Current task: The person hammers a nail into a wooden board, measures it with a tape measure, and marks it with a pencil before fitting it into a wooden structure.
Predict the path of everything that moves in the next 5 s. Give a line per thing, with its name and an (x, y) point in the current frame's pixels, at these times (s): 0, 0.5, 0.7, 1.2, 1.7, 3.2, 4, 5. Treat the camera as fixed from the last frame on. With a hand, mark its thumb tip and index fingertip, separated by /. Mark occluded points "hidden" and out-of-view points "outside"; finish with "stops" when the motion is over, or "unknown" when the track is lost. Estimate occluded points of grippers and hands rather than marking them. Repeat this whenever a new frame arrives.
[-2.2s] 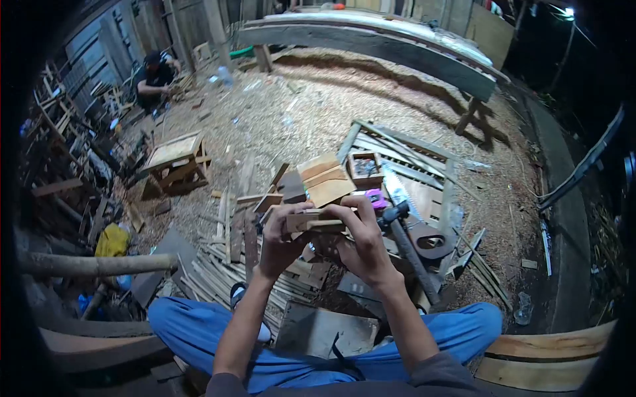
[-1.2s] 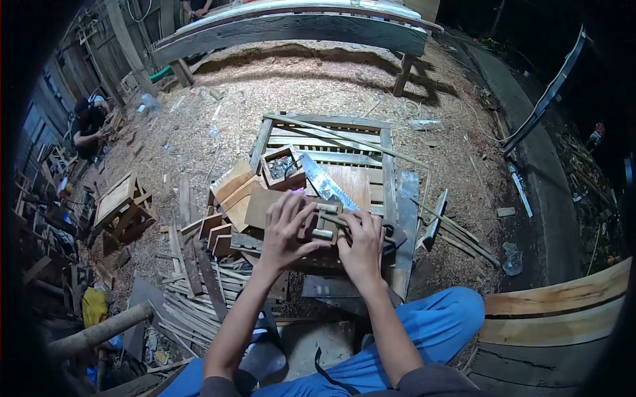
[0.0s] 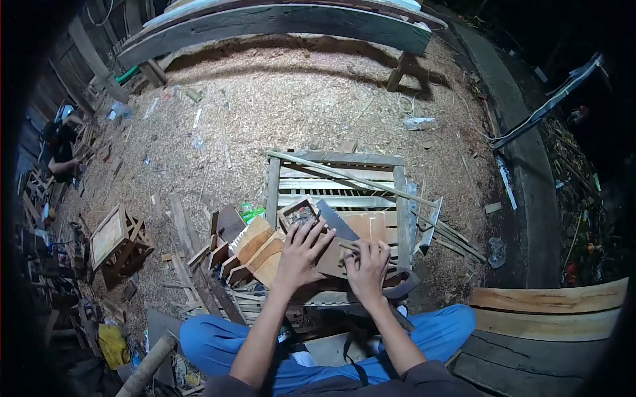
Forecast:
plywood board with attached wooden strips: (328, 256) (335, 255) (335, 256) (340, 261) (329, 259) (344, 257) (343, 257) (334, 248)
left hand: (326, 274)/(333, 231) (328, 271)/(334, 233) (329, 270)/(334, 230) (325, 277)/(330, 226) (309, 287)/(314, 245) (343, 279)/(327, 235) (334, 290)/(329, 246) (333, 270)/(320, 246)
right hand: (347, 258)/(353, 246) (350, 249)/(357, 241) (349, 248)/(357, 238) (368, 263)/(366, 240) (349, 277)/(359, 238) (364, 276)/(366, 242) (361, 269)/(372, 236) (345, 279)/(367, 254)

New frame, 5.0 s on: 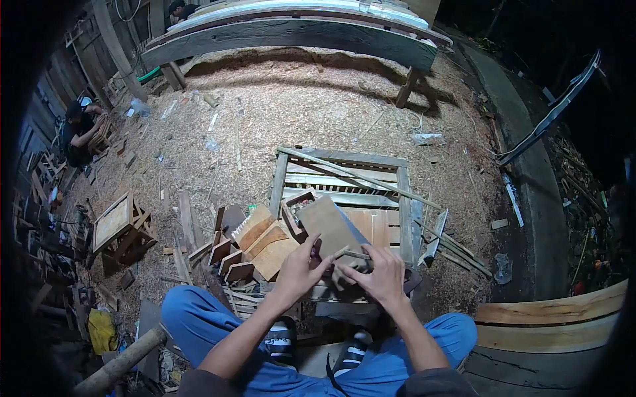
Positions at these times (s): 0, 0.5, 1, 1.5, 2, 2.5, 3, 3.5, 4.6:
plywood board with attached wooden strips: (334, 236) (343, 247) (339, 250) (333, 256) (331, 255) (332, 256) (331, 257) (331, 261) (339, 283)
left hand: (331, 259)/(319, 234) (346, 291)/(326, 242) (313, 286)/(319, 236) (305, 286)/(311, 252) (303, 282)/(310, 248) (305, 280)/(311, 251) (313, 283)/(311, 253) (306, 286)/(312, 254) (332, 313)/(330, 256)
right hand: (343, 269)/(367, 244) (365, 249)/(371, 243) (354, 266)/(348, 256) (348, 276)/(338, 268) (342, 273)/(335, 265) (341, 274)/(341, 266) (345, 274)/(340, 267) (342, 278)/(342, 268) (370, 308)/(364, 253)

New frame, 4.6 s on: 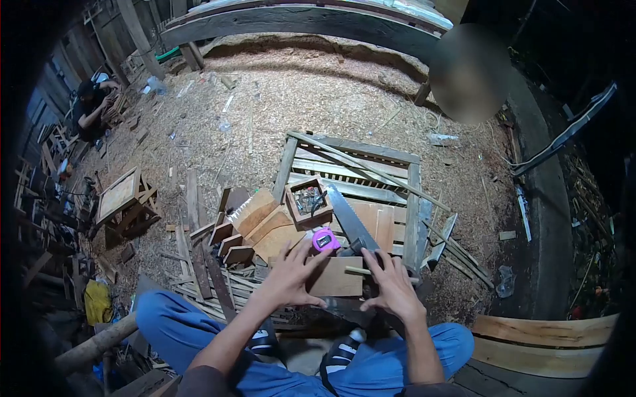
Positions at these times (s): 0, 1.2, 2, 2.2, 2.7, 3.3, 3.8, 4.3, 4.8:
plywood board with attached wooden strips: (336, 277) (330, 274) (323, 274) (317, 274) stops
ball-peen hammer: (372, 263) (384, 243) stops
left hand: (325, 306)/(329, 247) (314, 297)/(331, 252) (293, 290)/(301, 243) (294, 291)/(298, 254) (298, 288)/(299, 256) (294, 291)/(294, 240) (292, 288)/(296, 245) (291, 289)/(298, 260) (300, 287)/(293, 244)
right hand: (365, 306)/(365, 248) (379, 248)/(387, 234) (337, 269)/(337, 256) (335, 272)/(330, 261) (332, 269)/(329, 260) (331, 274)/(328, 263) stops

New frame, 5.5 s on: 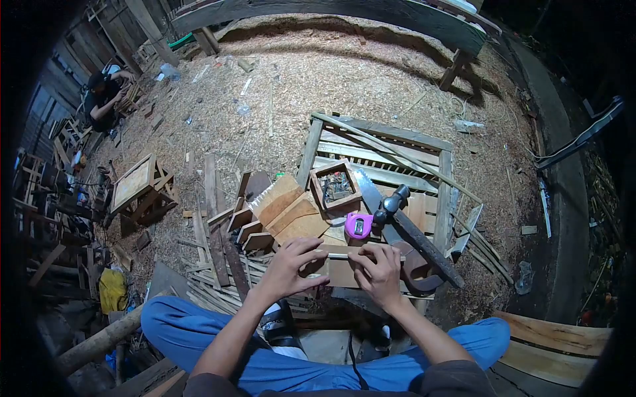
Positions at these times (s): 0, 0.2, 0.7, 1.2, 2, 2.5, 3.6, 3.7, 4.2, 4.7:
left hand: (325, 281)/(326, 252) (326, 280)/(327, 255) (325, 279)/(326, 246) (325, 280)/(329, 251) (325, 280)/(321, 241) (325, 279)/(320, 240) (315, 283)/(310, 226) (315, 286)/(315, 230) (323, 281)/(325, 225) (325, 251)/(333, 229)
right hand: (356, 269)/(352, 254) (353, 265)/(353, 252) (356, 265)/(356, 253) (357, 264)/(356, 252) (358, 267)/(356, 253) (358, 267)/(355, 254) (358, 264)/(357, 252) (357, 265)/(357, 251) (358, 267)/(358, 247) (364, 235)/(363, 213)

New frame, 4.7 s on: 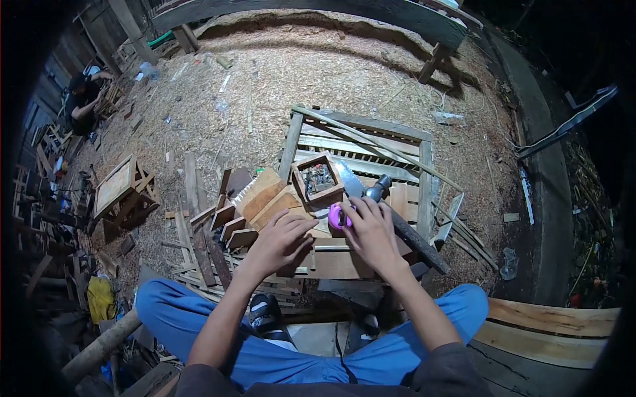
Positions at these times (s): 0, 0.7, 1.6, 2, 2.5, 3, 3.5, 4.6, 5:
pink and blue tape measure: (340, 215) (345, 207) (374, 259) (354, 312) (382, 281) (363, 253) (352, 255) (341, 268) (345, 287)
left hand: (310, 243)/(317, 221) (306, 235)/(305, 207) (351, 274)/(365, 249) (355, 280)/(365, 263) (404, 293)/(391, 242) (375, 280)/(374, 235) (366, 268)/(348, 238) (289, 214)/(281, 224) (294, 232)/(290, 231)
right hand: (348, 226)/(347, 203) (339, 219)/(348, 188) (385, 263)/(375, 244) (355, 284)/(353, 266) (398, 245)/(392, 232) (392, 249)/(415, 203) (347, 273)/(354, 243) (329, 282)/(319, 251) (335, 294)/(327, 268)

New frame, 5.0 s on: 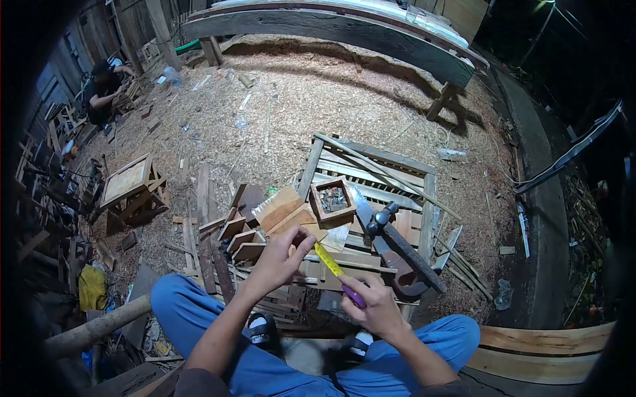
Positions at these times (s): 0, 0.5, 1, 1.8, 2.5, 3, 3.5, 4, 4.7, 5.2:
plywood board with attached wooden strips: (326, 270) (328, 272) (336, 273) (341, 270) (334, 243) (338, 225) (340, 223) (339, 221) (343, 224) (345, 224)
pink and blue tape measure: (354, 295) (364, 295) (374, 290) (379, 287) (356, 302) (354, 288) (357, 285) stops
left hand: (314, 240)/(309, 241) (312, 293)/(321, 238) (330, 272)/(331, 255) (320, 285)/(323, 246) (323, 275)/(316, 235) (327, 259)/(323, 222) (329, 256)/(324, 220) (328, 255)/(324, 219) (331, 260)/(330, 226) (332, 260)/(331, 225)
right hand: (345, 301)/(340, 276) (354, 296)/(354, 278) (364, 291)/(365, 273) (370, 286)/(372, 269) (347, 300)/(349, 282) (344, 287)/(346, 267) (347, 284)/(350, 265) unknown

